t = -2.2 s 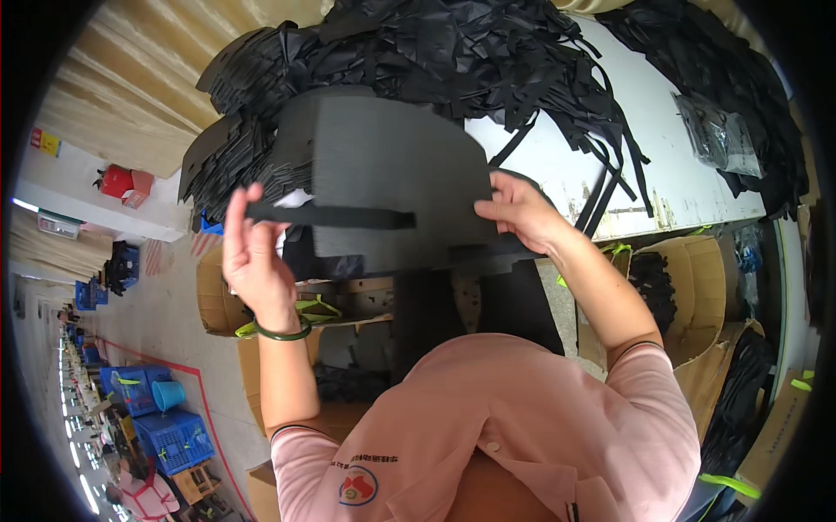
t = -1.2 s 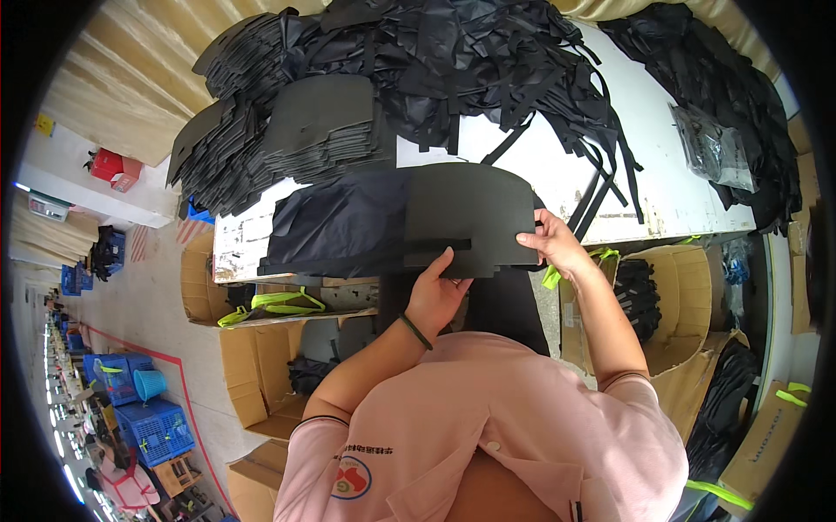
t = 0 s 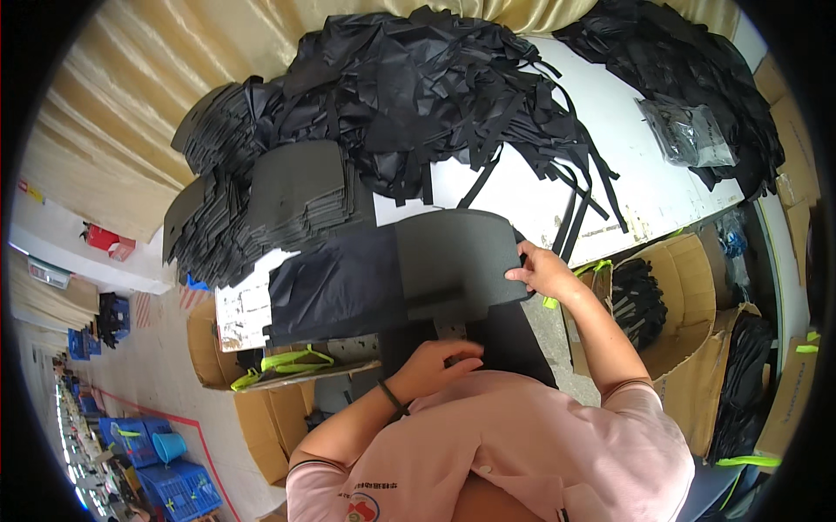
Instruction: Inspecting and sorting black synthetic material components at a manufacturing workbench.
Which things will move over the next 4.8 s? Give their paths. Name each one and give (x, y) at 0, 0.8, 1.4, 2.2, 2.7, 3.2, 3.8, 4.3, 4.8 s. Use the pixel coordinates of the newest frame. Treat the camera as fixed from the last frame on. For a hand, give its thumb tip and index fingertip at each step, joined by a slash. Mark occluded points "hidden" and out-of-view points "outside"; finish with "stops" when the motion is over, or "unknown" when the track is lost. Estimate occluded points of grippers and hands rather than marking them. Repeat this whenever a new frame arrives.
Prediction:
black fabric piece with strap: hidden (420, 95) (432, 90) (500, 192) (422, 191) (399, 274) (383, 271) (365, 277) (367, 284)
dark gray slotted foam panel: (298, 180) (298, 180) (298, 180) (298, 180) (298, 180) (298, 180) (298, 180) (301, 173) (302, 154)
left hand: (476, 362)/(482, 344) (465, 338)/(469, 288) (454, 319)/(450, 271) (438, 270)/(454, 238) (282, 265)/(275, 253) (276, 333)/(277, 311) (381, 331)/(385, 316) (302, 220)/(291, 196) (278, 214)/(281, 186)
right hand: (511, 274)/(520, 256) (431, 85)/(437, 74) (461, 72)/(448, 57) (564, 55)/(517, 37) (591, 95)/(575, 87) (527, 292)/(519, 285) (364, 284)/(359, 278) (391, 286)/(384, 285) (374, 252)/(376, 255)

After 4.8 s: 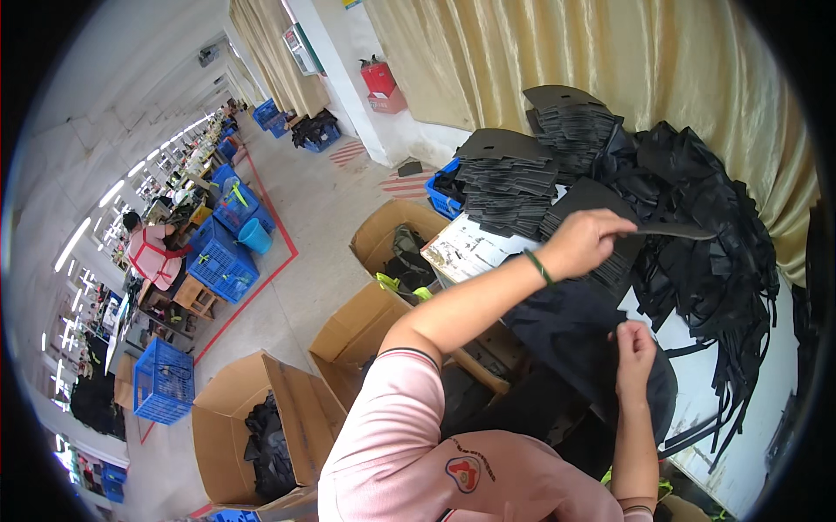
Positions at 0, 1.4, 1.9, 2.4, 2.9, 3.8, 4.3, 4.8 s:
dark gray slotted foam panel: (653, 228) (624, 376) (630, 385) (631, 382) (633, 387) stops
black fabric piece with strap: hidden hidden hidden hidden hidden (711, 252) (704, 237) (706, 279)
left hand: (611, 244)/(631, 233) (477, 227)/(472, 218) (565, 372)/(569, 392) (607, 395)/(611, 392) (599, 415)/(603, 423) (578, 431)/(618, 405) (583, 434)/(610, 416) (578, 428)/(618, 406)
right hand: (622, 327)/(620, 330) (643, 405)/(652, 400) (649, 417)/(654, 413) (646, 416)/(656, 408) (649, 418)/(660, 412) (709, 277)/(733, 241) (716, 256)/(715, 238) (719, 299)/(728, 284)

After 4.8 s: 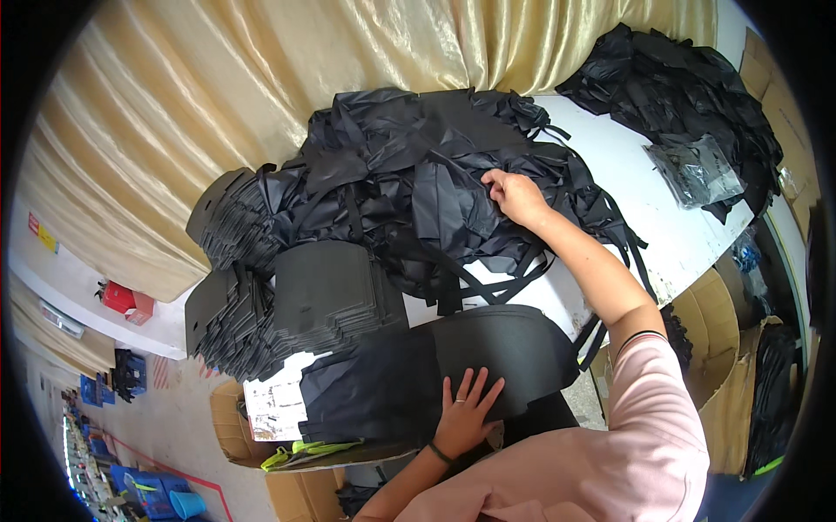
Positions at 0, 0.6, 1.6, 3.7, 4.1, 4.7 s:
black fabric piece with strap: (457, 206) (419, 242) (418, 405) (414, 365) (437, 376) (419, 392)
left hand: (497, 425)/(502, 383) (438, 345)/(393, 304) (395, 374)/(390, 380) (301, 414)/(296, 409) (354, 429)/(351, 421) (392, 432)/(389, 417)
right hand: (488, 204)/(483, 182) (431, 209)/(436, 203) (413, 387)/(404, 350) (565, 316)/(557, 319) (563, 381)/(557, 374) (470, 408)/(449, 379)

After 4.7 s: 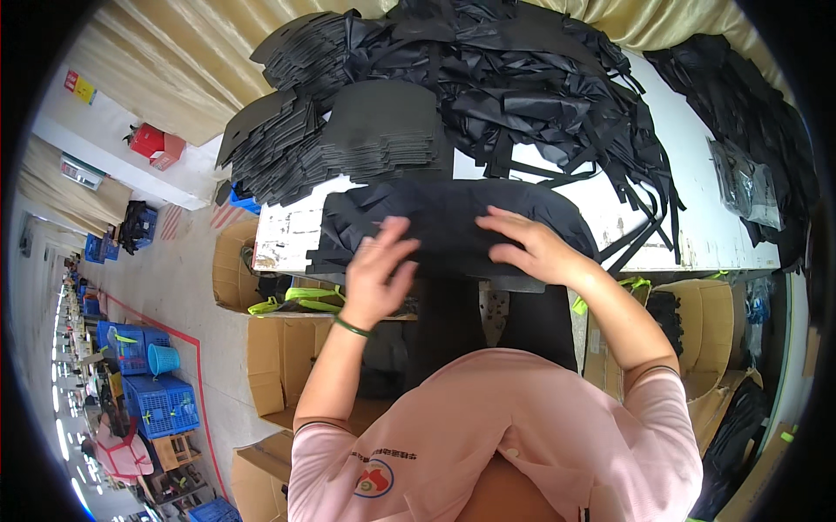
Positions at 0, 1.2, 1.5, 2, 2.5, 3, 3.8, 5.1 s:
black fabric piece with strap: (451, 228) (466, 228) (455, 228) (462, 227) (475, 234) (472, 250) (418, 228) (423, 228)
dark gray slotted foam panel: (381, 112) (381, 112) (380, 112) (388, 107) (439, 149) (457, 141) (523, 237) (510, 239)
left hand: (409, 265)/(413, 244) (365, 173)/(364, 176) (364, 167)/(358, 134) (347, 145)/(347, 132) (393, 200)/(399, 170) (393, 204)/(420, 169) (285, 246)/(276, 243) (492, 266)/(498, 260)
right hand: (496, 260)/(484, 226) (422, 220)/(425, 222) (415, 228)/(414, 223) (414, 212)/(416, 214) (405, 187)/(401, 184) (517, 221)/(489, 194) (565, 259)/(573, 243) (559, 263)/(563, 242)

